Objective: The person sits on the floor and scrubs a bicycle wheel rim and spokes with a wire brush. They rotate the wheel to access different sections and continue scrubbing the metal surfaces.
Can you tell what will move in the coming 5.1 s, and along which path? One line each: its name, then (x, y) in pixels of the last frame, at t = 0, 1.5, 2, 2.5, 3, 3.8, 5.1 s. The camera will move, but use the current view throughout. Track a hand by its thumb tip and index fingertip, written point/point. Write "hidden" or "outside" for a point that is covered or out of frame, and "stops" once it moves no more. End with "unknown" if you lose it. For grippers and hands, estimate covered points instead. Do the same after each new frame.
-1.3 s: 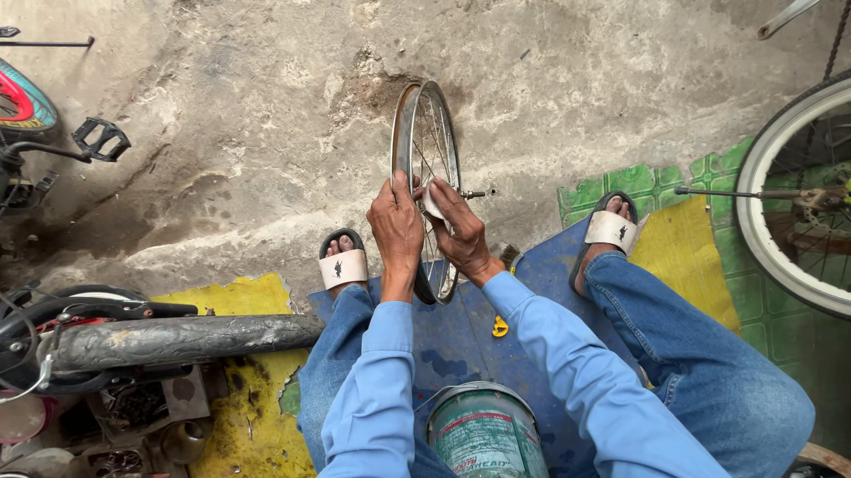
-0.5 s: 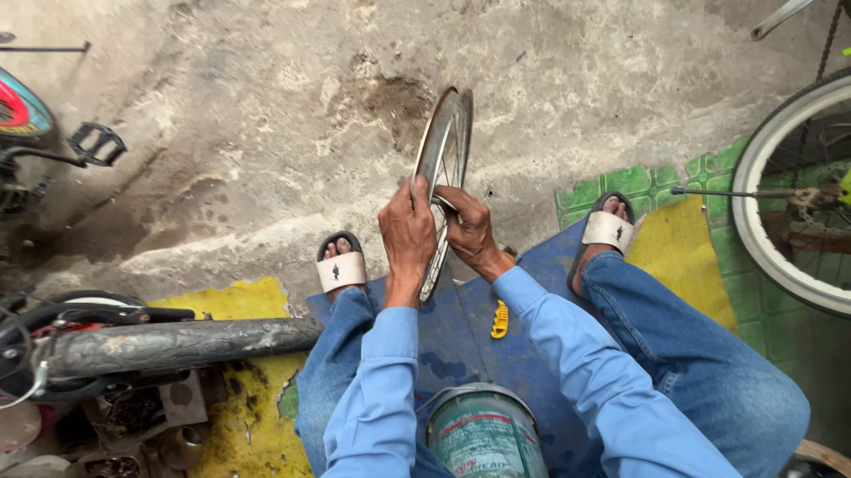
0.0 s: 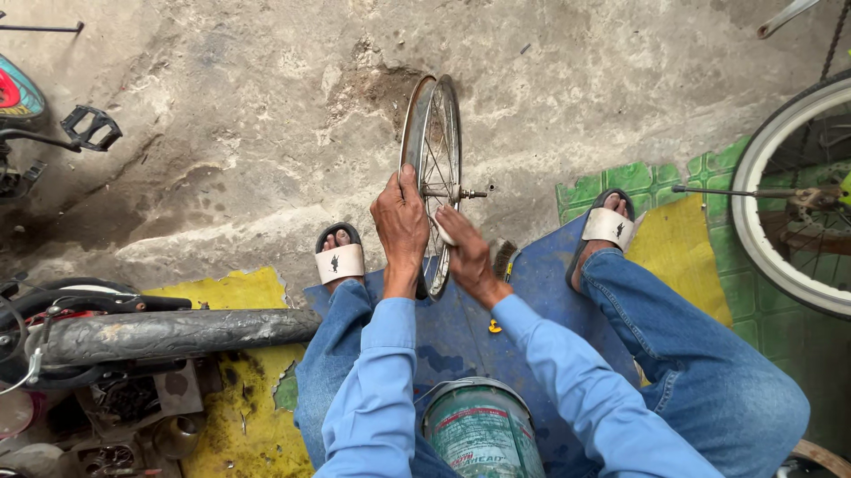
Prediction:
left hand: (404, 169)/(414, 186) (386, 165)/(400, 182) (383, 166)/(400, 192) (396, 169)/(409, 187) (388, 166)/(403, 181) (391, 166)/(403, 184) (404, 166)/(419, 188)
right hand: (453, 233)/(438, 212) (434, 241)/(431, 215) (425, 264)/(419, 239) (449, 258)/(429, 245) (438, 267)/(419, 252) (438, 239)/(423, 221) (450, 228)/(437, 226)

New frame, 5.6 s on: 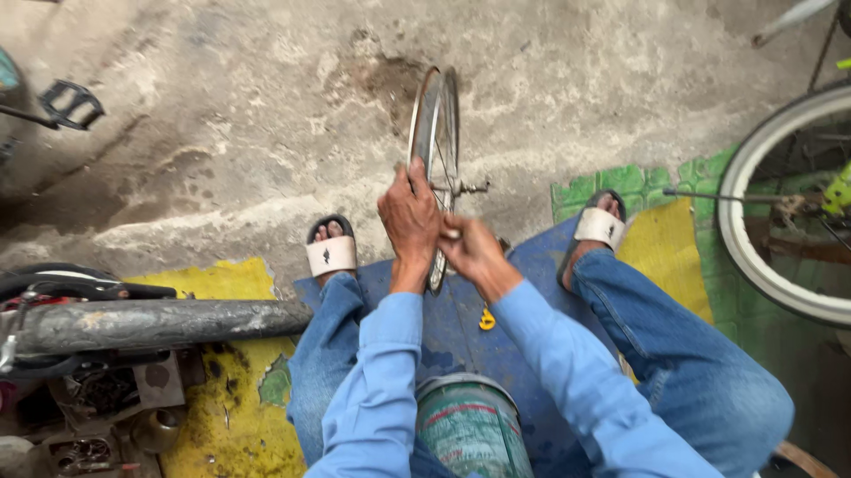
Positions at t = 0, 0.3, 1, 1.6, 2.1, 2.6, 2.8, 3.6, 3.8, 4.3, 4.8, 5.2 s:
bare metal spoked bicycle wheel: (435, 181) (436, 181) (433, 181) (437, 180) (446, 197) (425, 194) (421, 194) (411, 193) (415, 193) (409, 193) (413, 192) (418, 194)
small folded piece of brown sandpaper: (448, 231) (450, 236) (447, 238) (445, 240) (446, 219) (448, 197) (428, 201) (423, 205) (426, 227) (413, 236) (415, 233) (431, 217)
left hand: (413, 161)/(420, 178) (416, 161)/(423, 178) (410, 160)/(418, 177) (415, 161)/(419, 181) (450, 167)/(433, 163) (412, 161)/(418, 182) (403, 162)/(407, 180) (376, 156)/(388, 171) (387, 156)/(394, 186) (374, 155)/(385, 179) (387, 154)/(395, 179) (397, 157)/(400, 182)
right hand: (445, 220)/(433, 217) (450, 220)/(439, 218) (445, 238)/(428, 219) (436, 235)/(430, 215) (454, 180)/(451, 172) (446, 191)/(444, 175) (428, 202)/(428, 179) (418, 208)/(413, 187) (427, 235)/(419, 213) (413, 248)/(407, 223) (425, 239)/(418, 215) (436, 231)/(425, 214)

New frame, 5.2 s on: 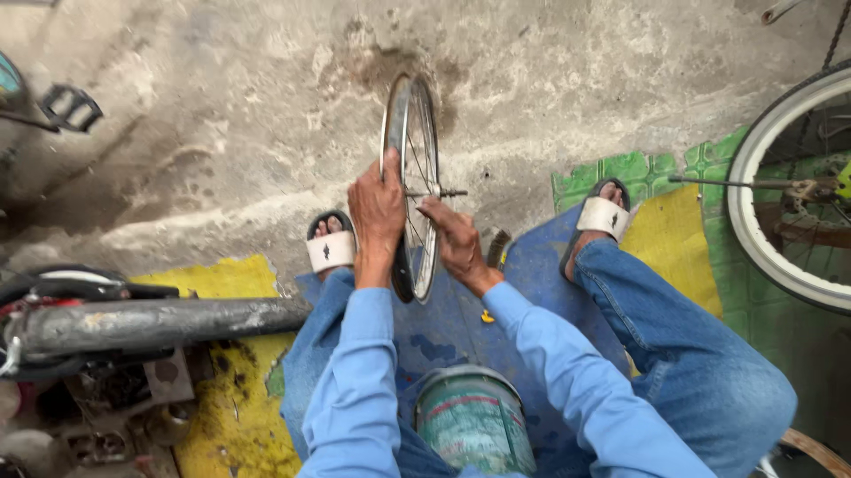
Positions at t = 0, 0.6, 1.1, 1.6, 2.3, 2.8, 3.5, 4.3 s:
small folded piece of brown sandpaper: (427, 211) (429, 212) (417, 216) (416, 235) (415, 234) (414, 234) (410, 257) (410, 256)
left hand: (389, 152)/(394, 177) (379, 150)/(384, 178) (382, 150)/(389, 173) (388, 154)/(392, 181) (369, 152)/(388, 166) (373, 152)/(387, 177) (374, 154)/(385, 181) (366, 152)/(384, 172)
right hand: (433, 225)/(421, 209) (430, 229)/(421, 209) (423, 226)/(414, 212) (420, 230)/(409, 219) (412, 244)/(407, 220) (419, 247)/(410, 231) (426, 262)/(414, 249) (416, 258)/(408, 238)

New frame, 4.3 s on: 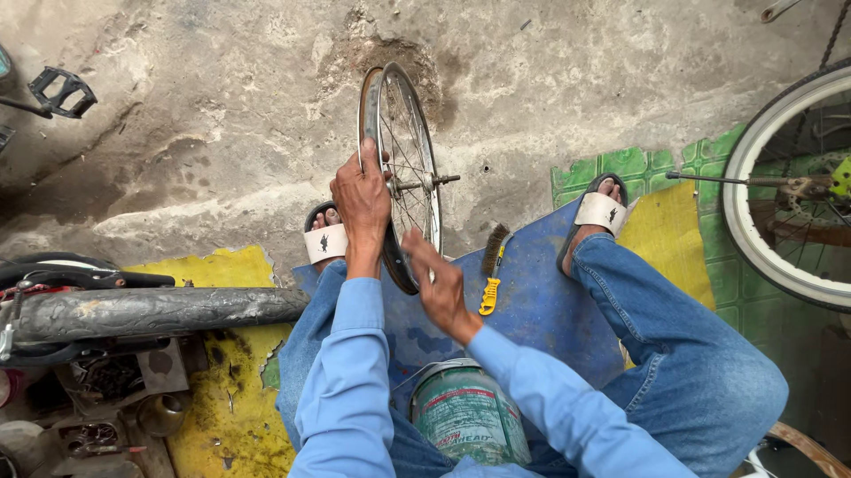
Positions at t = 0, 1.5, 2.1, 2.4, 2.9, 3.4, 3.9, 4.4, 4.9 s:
small folded piece of brown sandpaper: (411, 248) (422, 263) (425, 233) (426, 245) (425, 233) (430, 210) (423, 264) (436, 278) (432, 289)
left hand: (368, 142)/(386, 164) (376, 142)/(388, 172) (377, 138)/(390, 168) (373, 137)/(385, 163) (373, 137)/(394, 157) (375, 140)/(397, 158) (371, 137)/(387, 157) (380, 136)/(399, 158) (388, 141)/(400, 171)
right hand: (417, 250)/(409, 230) (428, 260)/(410, 255) (423, 248)/(411, 237) (440, 250)/(422, 232) (427, 224)/(422, 230) (432, 219)/(430, 202) (429, 257)/(422, 246) (437, 287)/(431, 277) (440, 294)/(433, 280)

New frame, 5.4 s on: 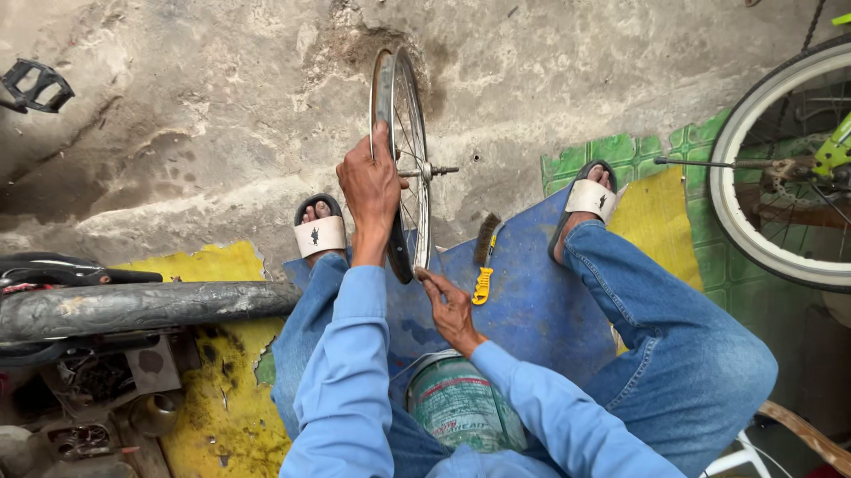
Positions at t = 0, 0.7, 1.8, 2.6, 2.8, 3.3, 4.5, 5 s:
bare metal spoked bicycle wheel: (402, 166) (429, 179) (432, 210) (443, 187) (440, 184) (446, 190) (453, 203) (478, 249)
small folded piece of brown sandpaper: (422, 274) hidden (450, 297) (430, 278) (424, 279) (433, 283) (477, 281) (520, 287)
left hand: (379, 123)/(391, 154) (443, 215)/(408, 208) (432, 240)/(414, 230) (445, 215)/(430, 208) (443, 212)/(430, 202) (449, 220)/(434, 212) (445, 223)/(428, 216) (463, 242)/(451, 233)
right hand: (424, 280)/(419, 267) (428, 274)/(428, 264) (447, 285)/(442, 267) (422, 270)/(413, 265) (414, 271)/(408, 265) (426, 271)/(418, 264) (482, 272)/(471, 250) (532, 275)/(528, 258)

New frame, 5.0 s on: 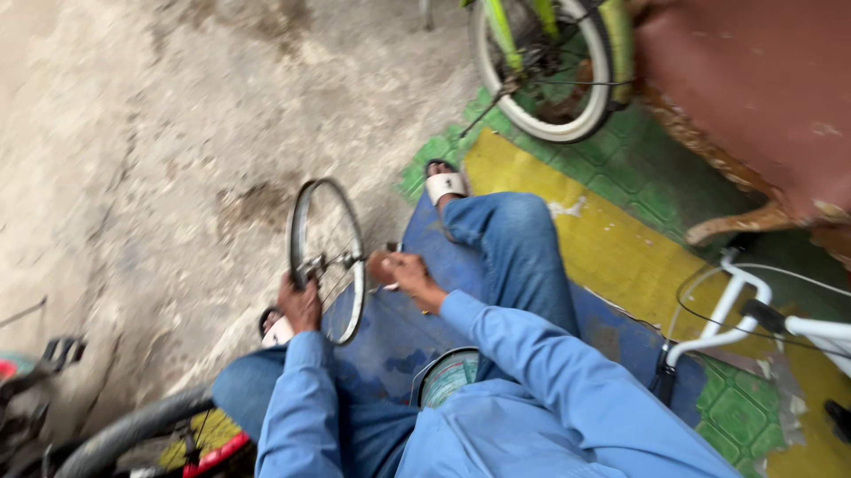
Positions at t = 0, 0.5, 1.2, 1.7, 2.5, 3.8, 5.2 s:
bare metal spoked bicycle wheel: (327, 262) (326, 223) (292, 180) (273, 186) (283, 199) (293, 205) (279, 204)
small folded piece of brown sandpaper: (380, 268) (392, 243) (322, 300) (318, 309) (384, 276) (365, 253) hidden
left hand: (309, 262)/(303, 263) (304, 243)/(293, 250) (260, 293)/(254, 307) (247, 317)/(244, 332) (258, 313)/(251, 329) (300, 222)/(292, 234) (288, 231)/(279, 241)
right hand: (374, 254)/(375, 248) (393, 236)/(388, 227) (335, 313)/(321, 305) (334, 317)/(316, 314) (391, 275)/(383, 270) (360, 249)/(362, 247) (355, 262)/(331, 251)

